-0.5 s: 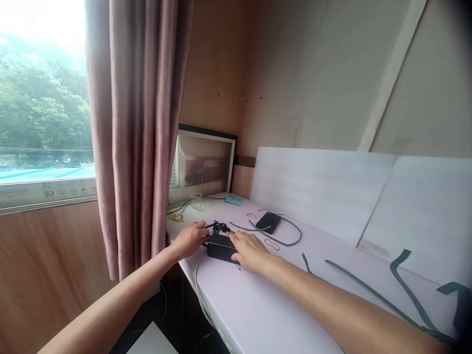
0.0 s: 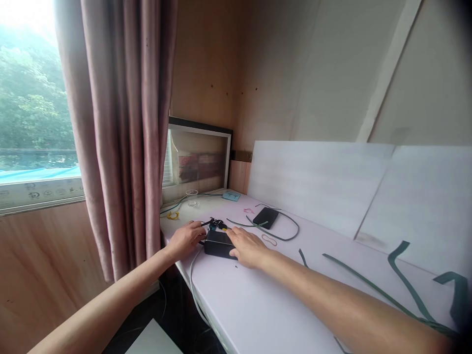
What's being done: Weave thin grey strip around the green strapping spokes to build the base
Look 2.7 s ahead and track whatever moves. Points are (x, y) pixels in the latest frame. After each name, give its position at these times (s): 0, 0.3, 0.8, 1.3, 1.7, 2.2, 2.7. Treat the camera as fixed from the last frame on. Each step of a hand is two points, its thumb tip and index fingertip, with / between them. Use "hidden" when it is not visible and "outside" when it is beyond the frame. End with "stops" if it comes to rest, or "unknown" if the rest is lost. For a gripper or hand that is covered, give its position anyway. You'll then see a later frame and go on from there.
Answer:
black power bank: (221, 245) (231, 248) (231, 249) (226, 250) (231, 246) stops
white charging cable: (192, 278) (198, 286) (199, 289) (200, 291) (192, 275) (157, 285) (183, 295)
left hand: (204, 234)/(204, 240) (212, 243)/(210, 249) (210, 243)/(210, 250) (213, 244)/(211, 248) (186, 227)/(186, 233) (167, 213)/(168, 217) (212, 240)/(214, 243)
right hand: (232, 253)/(226, 234) (244, 255)/(233, 238) (246, 254)/(233, 238) (227, 258)/(223, 240) (230, 254)/(227, 237) stops

